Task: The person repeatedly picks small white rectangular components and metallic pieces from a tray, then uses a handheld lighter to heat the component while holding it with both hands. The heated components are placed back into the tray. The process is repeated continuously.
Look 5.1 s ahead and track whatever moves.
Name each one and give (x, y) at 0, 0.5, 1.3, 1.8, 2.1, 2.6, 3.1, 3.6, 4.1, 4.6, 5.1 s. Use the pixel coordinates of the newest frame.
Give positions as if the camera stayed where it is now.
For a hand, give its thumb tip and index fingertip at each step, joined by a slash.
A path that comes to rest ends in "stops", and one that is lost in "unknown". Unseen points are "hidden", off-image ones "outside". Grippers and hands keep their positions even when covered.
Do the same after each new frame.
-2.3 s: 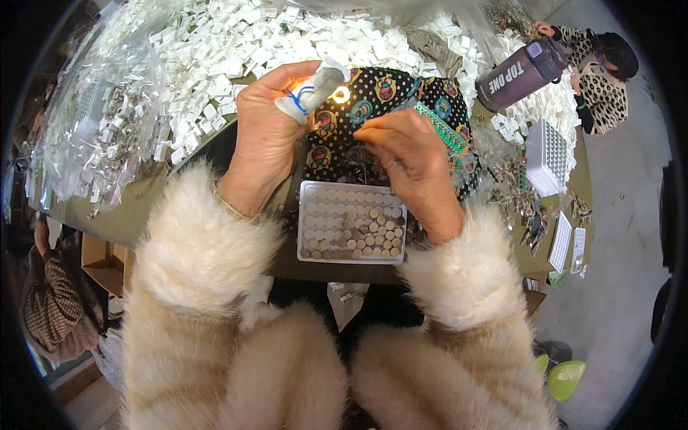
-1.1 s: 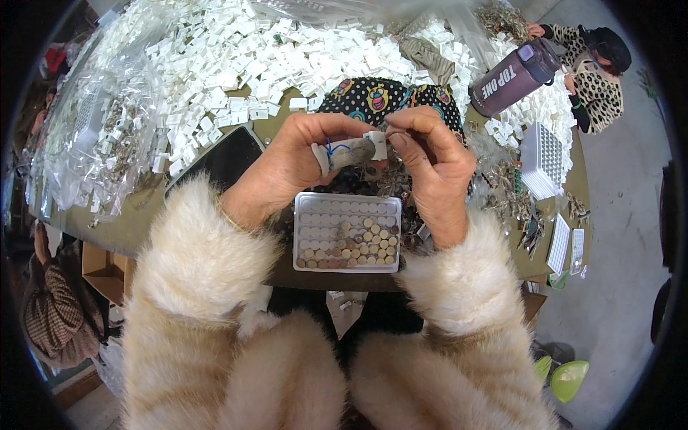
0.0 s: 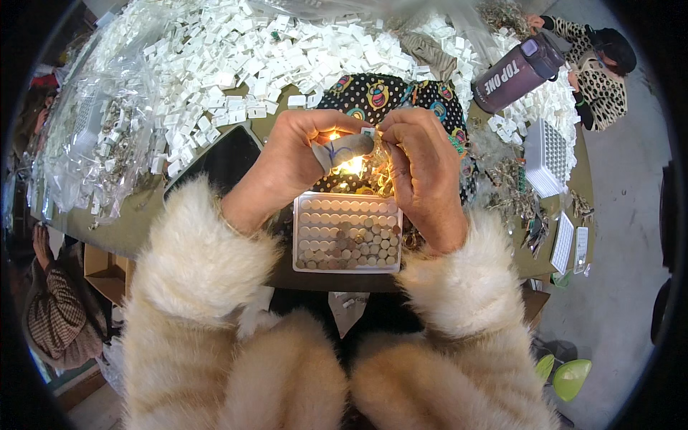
white keychain light with metal ring: (368, 138) (377, 135) (374, 141) (371, 142) (366, 141) (263, 116) hidden hidden hidden hidden hidden
green circuit board strip with attached keyrings: (456, 141) (456, 141) (456, 141) (456, 141) (456, 141) (456, 141) (456, 141) (456, 141) (456, 141) (456, 141) (407, 116)
left hand: (360, 158)/(369, 133) (369, 162)/(382, 123) (361, 153)/(375, 134) (346, 161)/(374, 141) (356, 137)/(367, 134) (252, 56)/(290, 66) (293, 104)/(300, 90) (276, 115)/(293, 93) (313, 92)/(317, 94) (335, 115)/(350, 105) (337, 126)/(347, 123)
right hand: (388, 147)/(390, 137) (400, 131)/(405, 127) (387, 141)/(396, 133) (384, 147)/(391, 137) (387, 147)/(391, 142) (512, 230)/(520, 214) (513, 280)/(516, 267) (513, 283)/(517, 261) (518, 292)/(522, 262) (543, 216)/(541, 172) (415, 134)/(421, 108)

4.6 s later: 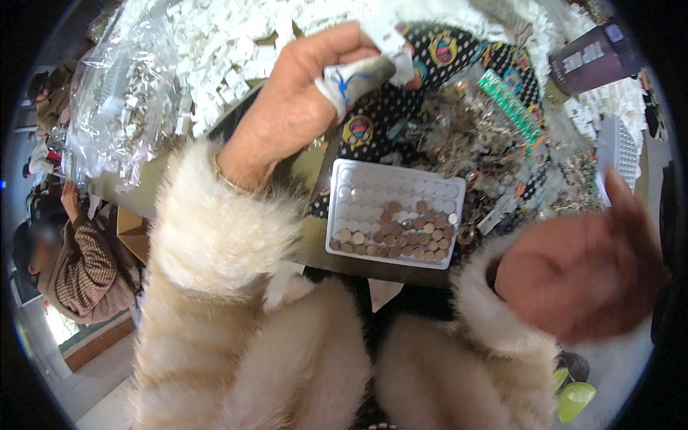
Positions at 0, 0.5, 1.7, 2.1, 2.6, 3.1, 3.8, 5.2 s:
white hinged plastic light casing: (391, 49) (403, 54) (412, 66) (414, 79) (420, 88) (422, 95) (413, 81) (409, 84)
green circuit board strip with attached keyrings: (511, 105) (479, 79) (448, 102) (457, 101) (462, 97) (475, 88) (474, 87) (434, 116)
left hand: (389, 66)/(410, 56) (393, 80)/(405, 78) (409, 83)/(422, 81) (414, 98)/(434, 85) (415, 120)/(429, 94) (426, 132)/(438, 105) (414, 114)/(417, 108) (403, 114)/(411, 102)
right hand: (632, 267)/(644, 206) (489, 103)/(498, 72) (455, 118)/(463, 92) (466, 111)/(455, 99) (484, 104)/(463, 89) (475, 101)/(485, 77) (477, 101)/(473, 87) (433, 131)/(443, 108)

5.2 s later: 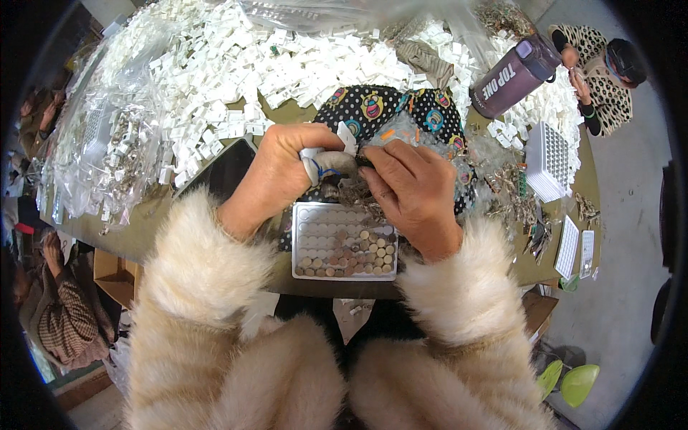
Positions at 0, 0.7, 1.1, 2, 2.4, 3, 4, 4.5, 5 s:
white hinged plastic light casing: (346, 139) (328, 116) (338, 120) (347, 151) (345, 141) (348, 145) (348, 146) (349, 147) (365, 141)
green circuit board strip with attached keyrings: (365, 161) (398, 135) (427, 132) stops
left hand: (343, 163)/(348, 152) (322, 118)/(331, 122) (342, 140)/(352, 123) (362, 161)/(360, 134) (347, 145)/(363, 134) (350, 148)/(366, 145) (362, 165)/(369, 139) (350, 154)/(369, 149) (366, 170)/(375, 157)
right hand: (366, 172)/(370, 154) (397, 143)/(407, 131) (416, 134)/(419, 107) (379, 164)/(385, 162) (376, 161)/(386, 158) (380, 180)/(380, 176) (378, 163)/(387, 157) (369, 168)/(372, 120) (385, 167)/(368, 135)

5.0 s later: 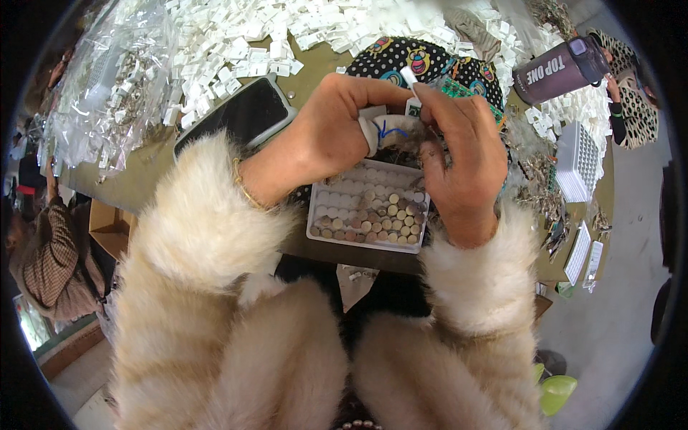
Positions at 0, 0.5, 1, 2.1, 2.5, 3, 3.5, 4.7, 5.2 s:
white hinged plastic light casing: (412, 95) (379, 41) (388, 51) (420, 90) (415, 91) (401, 66) (414, 80) (409, 83) (396, 67)
left hand: (407, 127)/(418, 115) (374, 45)/(387, 73) (371, 73)/(393, 70) (406, 120)/(415, 111) (411, 129)/(415, 111) (386, 95)/(400, 87) (406, 125)/(415, 101) (406, 104)/(420, 102) (385, 107)/(397, 97)
right hand: (429, 127)/(419, 87) (375, 198)/(376, 189) (373, 209)/(359, 202) (423, 126)/(435, 110) (425, 117)/(430, 107) (394, 202)/(396, 192) (434, 135)/(432, 117) (420, 84)/(421, 76) (418, 84)/(417, 78)

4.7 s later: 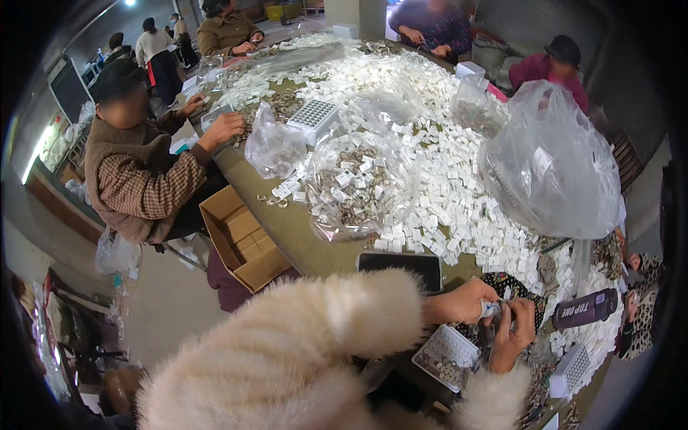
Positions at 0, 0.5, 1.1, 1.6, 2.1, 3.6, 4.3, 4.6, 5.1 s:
white hinged plastic light casing: (501, 303) (502, 294) (500, 290) (503, 303) (500, 309) (490, 258) (493, 285) (496, 291) (496, 292)
left hand: (492, 312)/(499, 313) (485, 312)/(493, 310) (489, 309)/(495, 304) (488, 314)/(492, 313) (491, 307)/(495, 309) (481, 268)/(490, 255) (488, 286)/(494, 284) (491, 297)/(503, 288) (487, 296)/(500, 288)
right hand: (506, 307)/(510, 305) (505, 307)/(507, 304) (498, 306)/(502, 299) (503, 304)/(506, 294) (501, 311)/(506, 305) (491, 312)/(495, 305) (493, 307)/(495, 303) (496, 309)/(498, 307) (502, 305)/(504, 306)

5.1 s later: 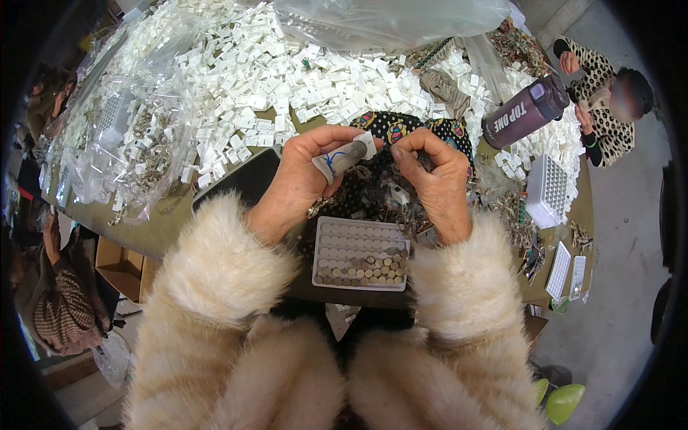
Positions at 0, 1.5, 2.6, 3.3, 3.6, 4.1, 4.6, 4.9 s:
white hinged plastic light casing: (365, 144) (372, 153) (372, 162) (367, 165) (367, 162) (317, 112) (302, 100) (109, 106)
green circuit board strip with attached keyrings: (458, 171) (458, 171) (458, 171) (458, 171) (458, 171) (424, 151) (431, 138) (429, 140)
left hand: (356, 156)/(369, 136) (360, 159)/(374, 146) (364, 158)/(372, 161) (357, 159)/(371, 161) (358, 157)/(369, 159) (290, 99)/(339, 103) (309, 94)/(320, 90) (115, 95)/(112, 86)
right hand: (392, 155)/(395, 154) (396, 157)/(398, 151) (386, 159)/(390, 151) (378, 166)/(382, 163) (379, 163)/(384, 158) (431, 145)/(438, 141) (432, 139)/(439, 134) (424, 138)/(429, 135)

